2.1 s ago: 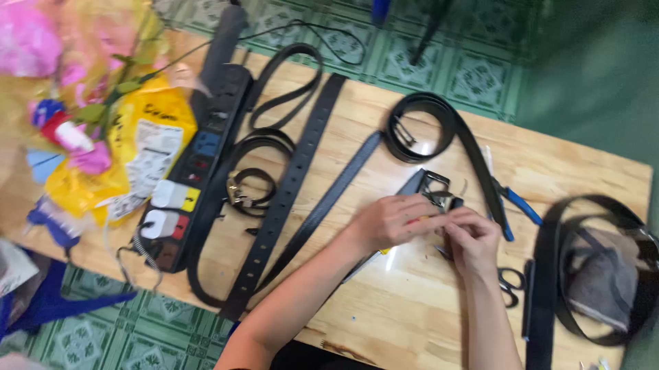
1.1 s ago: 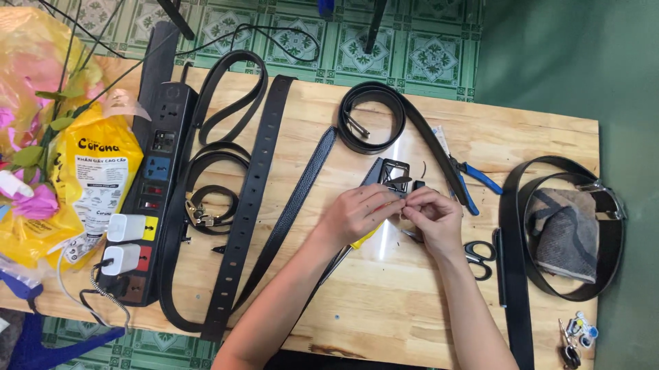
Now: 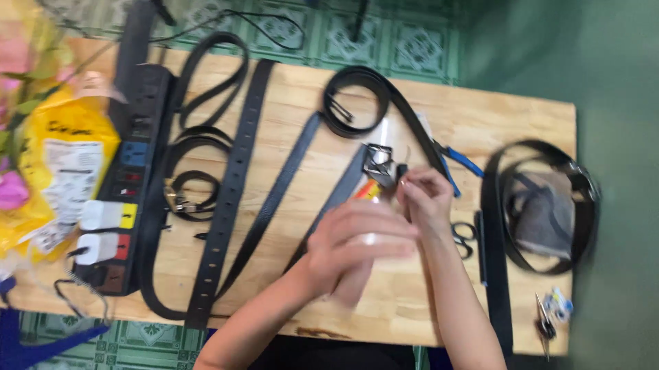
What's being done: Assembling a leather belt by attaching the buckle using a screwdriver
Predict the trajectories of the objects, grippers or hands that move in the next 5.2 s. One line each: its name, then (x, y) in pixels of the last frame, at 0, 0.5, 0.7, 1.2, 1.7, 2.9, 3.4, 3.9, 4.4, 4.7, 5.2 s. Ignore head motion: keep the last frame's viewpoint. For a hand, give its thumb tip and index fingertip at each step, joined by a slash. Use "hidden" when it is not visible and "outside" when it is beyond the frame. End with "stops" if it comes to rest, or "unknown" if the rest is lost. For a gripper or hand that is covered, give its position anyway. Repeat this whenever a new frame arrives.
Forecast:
black pen: (481, 248) (481, 248) (481, 248) (481, 248) (477, 234) hidden hidden hidden hidden hidden hidden
tiny metal screw: hidden hidden hidden hidden hidden hidden hidden (384, 191) (397, 181) (394, 179) (392, 177)
left hand: (372, 249)/(413, 250) outside outside outside (497, 283)/(492, 286) outside outside (375, 212)/(383, 190) (391, 183)/(400, 183) (385, 186)/(395, 178) (383, 181)/(394, 172)
right hand: (405, 184)/(408, 180) (430, 181)/(437, 182) (433, 179)/(440, 179) (410, 188)/(420, 182) (372, 215)/(375, 214) (351, 215)/(355, 215) (367, 202)/(370, 201) (384, 195)/(392, 191) (391, 186)/(401, 182) (385, 188)/(395, 182) (385, 186)/(391, 179)

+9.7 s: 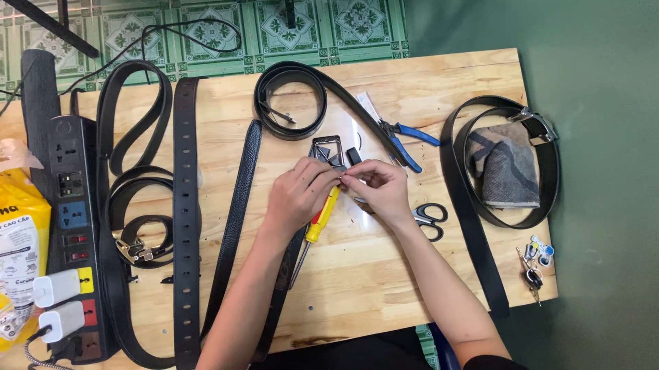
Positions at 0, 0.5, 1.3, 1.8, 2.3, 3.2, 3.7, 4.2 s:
left hand: (338, 178)/(339, 173) (339, 181)/(340, 171) (329, 174)/(336, 170) (314, 185)/(313, 174) (317, 179)/(318, 177) (335, 182)/(338, 175) (335, 180)/(338, 175) (335, 181)/(337, 184)

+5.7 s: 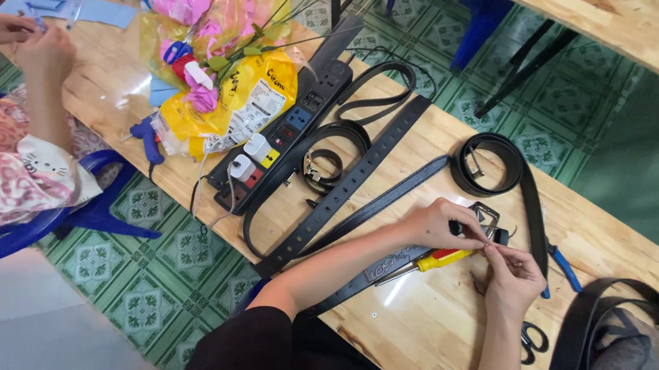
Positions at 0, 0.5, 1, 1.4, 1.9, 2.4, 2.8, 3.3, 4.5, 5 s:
right hand: (488, 246)/(500, 250) (494, 245)/(505, 249) (491, 246)/(502, 248) (491, 246)/(499, 248) (490, 243)/(498, 247) (491, 243)/(495, 245) (483, 244)/(488, 238) (483, 242)/(484, 242) (481, 252)/(493, 250) (487, 251)/(500, 249)

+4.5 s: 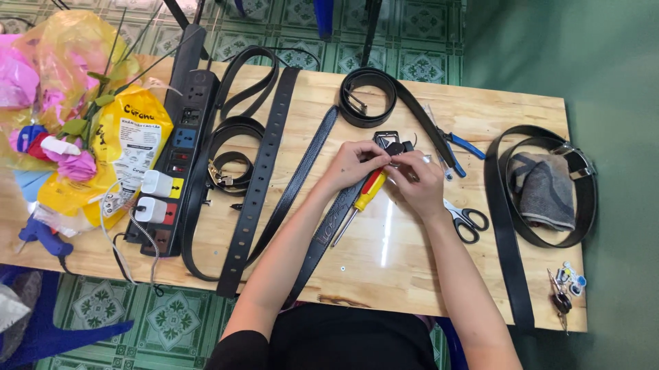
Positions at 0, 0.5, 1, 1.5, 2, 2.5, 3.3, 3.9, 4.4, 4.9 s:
tiny metal screw: (390, 160) (390, 160) (392, 160) (391, 160) (391, 160) (388, 162) (385, 160) (388, 154) (387, 153) (407, 143)
left hand: (389, 159)/(391, 157) (387, 156)/(390, 156) (387, 156)/(390, 157) (388, 158)/(390, 159) (389, 160)/(392, 157) (388, 164)/(387, 153) (381, 160)/(384, 149) (384, 160)/(386, 149) (384, 162)/(387, 150) (383, 132)/(385, 124)
right hand: (386, 165)/(392, 158) (389, 162)/(396, 154) (387, 165)/(395, 156) (390, 162)/(392, 159) (390, 162)/(393, 158) (385, 162)/(388, 161) (380, 156)/(387, 162) (389, 150)/(395, 151) (389, 146)/(394, 150) (411, 143)/(407, 143)

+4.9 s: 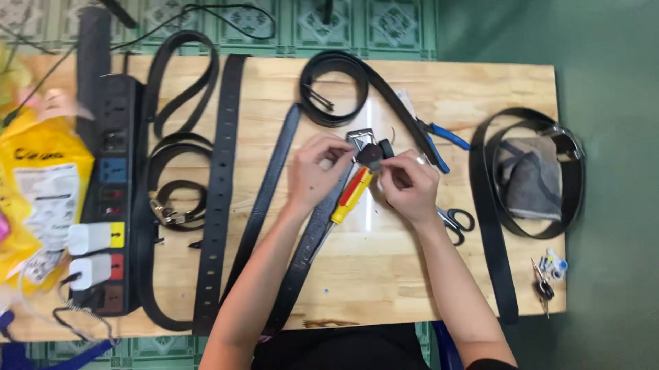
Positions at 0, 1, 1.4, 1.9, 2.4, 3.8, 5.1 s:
tiny metal screw: (380, 164) (378, 171) (381, 169) (381, 164) (370, 168) (365, 177) (363, 179)
left hand: (352, 153)/(353, 145) (348, 190)/(353, 176) (353, 191)/(359, 174) (360, 168)/(360, 166) (370, 171)/(370, 168) (367, 179)/(365, 174) (363, 182)/(363, 177)
right hand: (384, 164)/(380, 166) (398, 161)/(384, 176) (397, 162)/(384, 174) (391, 163)/(381, 167) (369, 169)/(369, 165) (362, 176)/(364, 179) (363, 177)/(364, 180)

